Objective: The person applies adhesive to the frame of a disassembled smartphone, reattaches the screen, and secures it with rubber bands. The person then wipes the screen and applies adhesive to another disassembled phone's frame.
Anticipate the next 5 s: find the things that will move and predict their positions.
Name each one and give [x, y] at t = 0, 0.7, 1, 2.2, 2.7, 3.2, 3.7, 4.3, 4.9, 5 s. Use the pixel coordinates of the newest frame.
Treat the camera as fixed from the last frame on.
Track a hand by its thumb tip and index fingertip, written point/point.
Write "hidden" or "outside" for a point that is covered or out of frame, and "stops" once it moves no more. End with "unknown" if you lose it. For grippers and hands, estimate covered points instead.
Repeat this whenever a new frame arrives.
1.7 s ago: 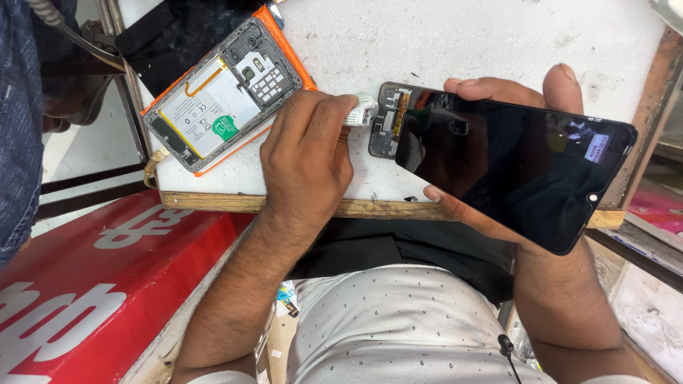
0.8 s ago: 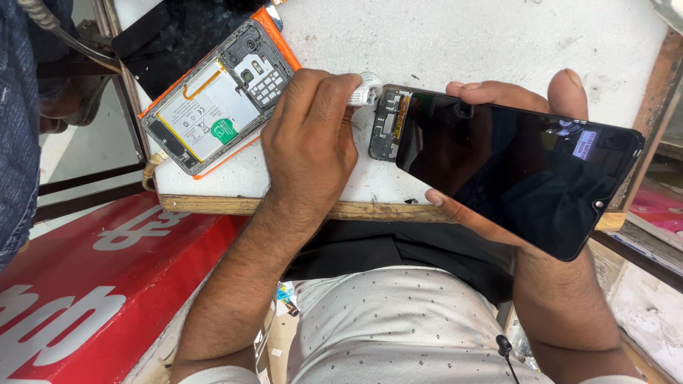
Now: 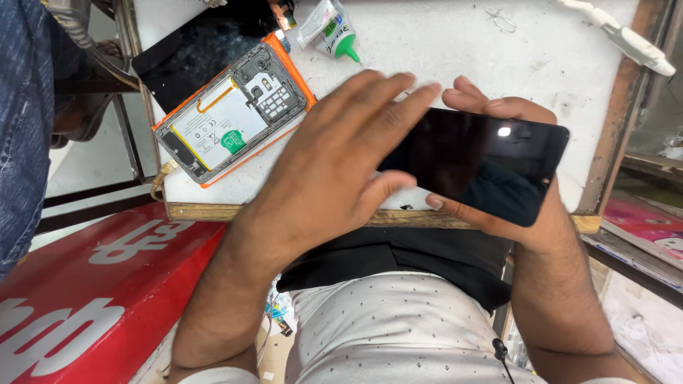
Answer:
black smartphone: [470, 162] [463, 156] [462, 148] [439, 147] [443, 153] [439, 190] [487, 158] [492, 145] [505, 151] [503, 150]
left hand: [410, 172]/[429, 68] [412, 195]/[463, 97] [390, 164]/[396, 99] [396, 166]/[378, 128] [408, 149]/[383, 122] [376, 175]/[364, 145] [422, 187]/[420, 159] [467, 135]/[475, 111] [492, 150]/[484, 117] [490, 180]/[479, 136]
right hand: [429, 197]/[482, 109] [484, 208]/[581, 114] [490, 202]/[566, 131] [478, 189]/[518, 116] [489, 179]/[527, 129] [532, 237]/[526, 198] [570, 172]/[596, 102] [515, 147]/[516, 106] [499, 156]/[517, 127] [522, 151]/[539, 127]

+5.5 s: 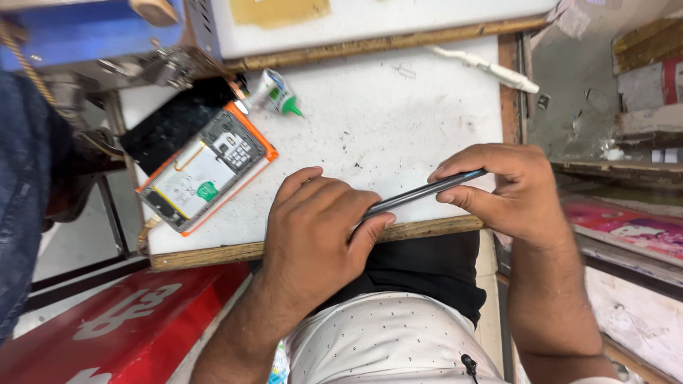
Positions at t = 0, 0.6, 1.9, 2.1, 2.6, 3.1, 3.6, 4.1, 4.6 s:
black smartphone: [418, 194] [399, 186] [316, 208] [305, 212] [306, 219] [311, 220] [311, 221] [312, 227] [307, 232]
left hand: [385, 218]/[366, 198] [405, 194]/[390, 176] [306, 186]/[314, 171] [296, 190]/[305, 175] [296, 196]/[306, 183] [300, 194]/[312, 185] [300, 197]/[312, 188] [304, 202]/[316, 194] [299, 207]/[308, 194]
right hand: [449, 195]/[452, 172] [418, 189]/[416, 164] outside outside outside outside outside outside outside

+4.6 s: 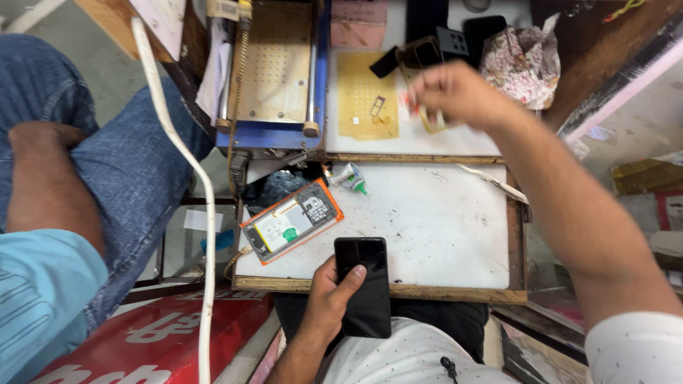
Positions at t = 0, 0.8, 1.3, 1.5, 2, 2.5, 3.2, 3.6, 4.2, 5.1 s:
black smartphone: [364, 287] [385, 265] [409, 284] [406, 269] [412, 244] [432, 213] [462, 204] [460, 211] [455, 195] [392, 243]
orange rubber band: [411, 100] [442, 213] [437, 244] [459, 224] [440, 219] [436, 200] [463, 199] [453, 211] [457, 192] [384, 238]
orange rubber band: [409, 100] [428, 214] stops
left hand: [362, 266]/[367, 258] [388, 248]/[393, 228] [413, 262]/[425, 245] [414, 257]/[420, 240] [404, 237]/[401, 220] [435, 263]/[428, 231] [426, 247]/[424, 227] [438, 273]/[423, 243] [422, 236]/[406, 229] [351, 218]/[349, 208]
right hand: [414, 100]/[409, 105] [447, 219]/[448, 207] [450, 241]/[462, 233] [500, 232]/[502, 215] [435, 225]/[433, 227] [455, 200]/[446, 183] [490, 175]/[494, 183] [474, 218]/[449, 185] [464, 200]/[471, 179] [421, 252]/[415, 231]

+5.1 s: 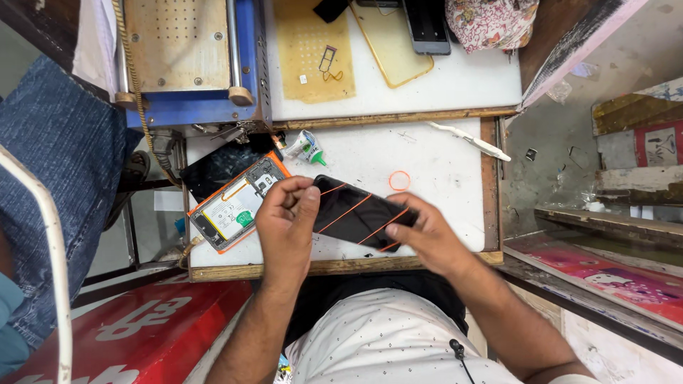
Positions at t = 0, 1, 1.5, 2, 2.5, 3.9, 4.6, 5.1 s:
black smartphone: [361, 214] [384, 195] stops
orange rubber band: [352, 210] [398, 195] stops
clear spray bottle: hidden hidden hidden hidden [443, 106] [513, 62] stops
small floral cloth: hidden hidden hidden hidden hidden hidden outside [374, 132]
left hand: [311, 194]/[308, 183] [460, 217]/[433, 145] [472, 284]/[466, 196] [340, 239]/[349, 229] [406, 178]/[395, 124] outside outside [334, 137]/[343, 114]
right hand: [391, 221]/[384, 199] [512, 212]/[507, 163] [478, 37]/outside unknown

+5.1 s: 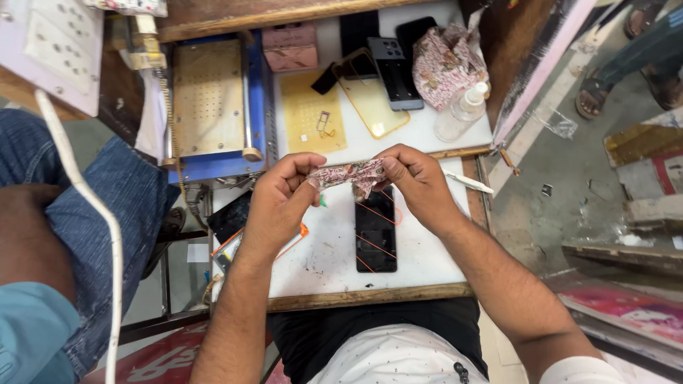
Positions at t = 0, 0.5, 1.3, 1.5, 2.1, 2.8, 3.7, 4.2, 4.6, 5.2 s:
clear spray bottle: [460, 113] [460, 113] [460, 113] [460, 113] [459, 112] [464, 111] [461, 117] [442, 114] stops
small floral cloth: [351, 176] [409, 194] [415, 201] [424, 205] [442, 69] [459, 69] [452, 89] [353, 268] [354, 269] [361, 211]
left hand: [316, 183]/[322, 164] [394, 195]/[393, 166] [410, 197]/[410, 177] [420, 202]/[418, 202] [428, 81]/[435, 49] [448, 72]/[449, 59] [443, 79]/[445, 72] [344, 242]/[352, 244] [349, 248]/[355, 248] [372, 241]/[381, 226]
right hand: [384, 163]/[373, 169] [423, 179]/[417, 155] [430, 193]/[420, 182] [438, 187]/[437, 171] [445, 126]/[484, 78] [446, 128]/[469, 84] [446, 129]/[473, 84] [389, 250]/[399, 205] [377, 251]/[389, 212] [403, 229]/[382, 204]

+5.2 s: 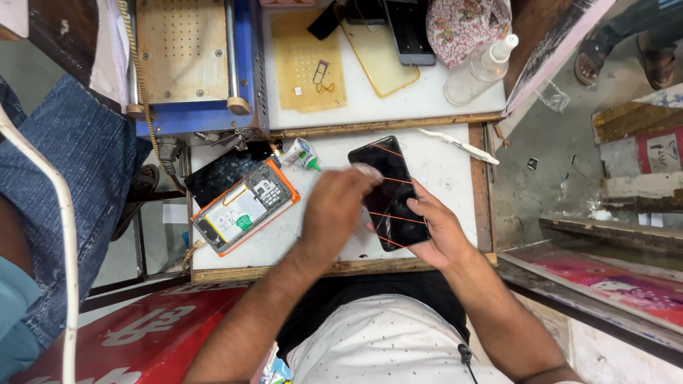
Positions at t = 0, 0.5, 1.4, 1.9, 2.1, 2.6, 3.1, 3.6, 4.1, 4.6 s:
black smartphone: [391, 193] [391, 180] [384, 182] [385, 198] [385, 195] [380, 178] [383, 193] [402, 187] [396, 159] [397, 150]
orange rubber band: [391, 185] [391, 170] [377, 148] [376, 161] [374, 158] [374, 170] [373, 154] [396, 177] [389, 151] [390, 136]
small floral cloth: [366, 173] [369, 169] [392, 170] [399, 179] [406, 187] [405, 182] [404, 176] [331, 151] [417, 172] [422, 189]
left hand: [376, 206]/[389, 190] [362, 205]/[372, 197] [392, 189]/[399, 171] [388, 196]/[396, 171] [389, 196]/[396, 173] [402, 205]/[410, 183] [390, 180]/[396, 151] [341, 157]/[344, 136] [401, 190]/[408, 167] [409, 201]/[416, 184]
right hand: [409, 194]/[386, 166] [417, 193]/[393, 168] [441, 177]/[387, 163] [444, 177]/[387, 170] [444, 175]/[389, 166] [454, 161]/[382, 159] [446, 176]/[382, 165] [451, 175]/[398, 153] [449, 162]/[407, 136] [454, 150]/[406, 124]

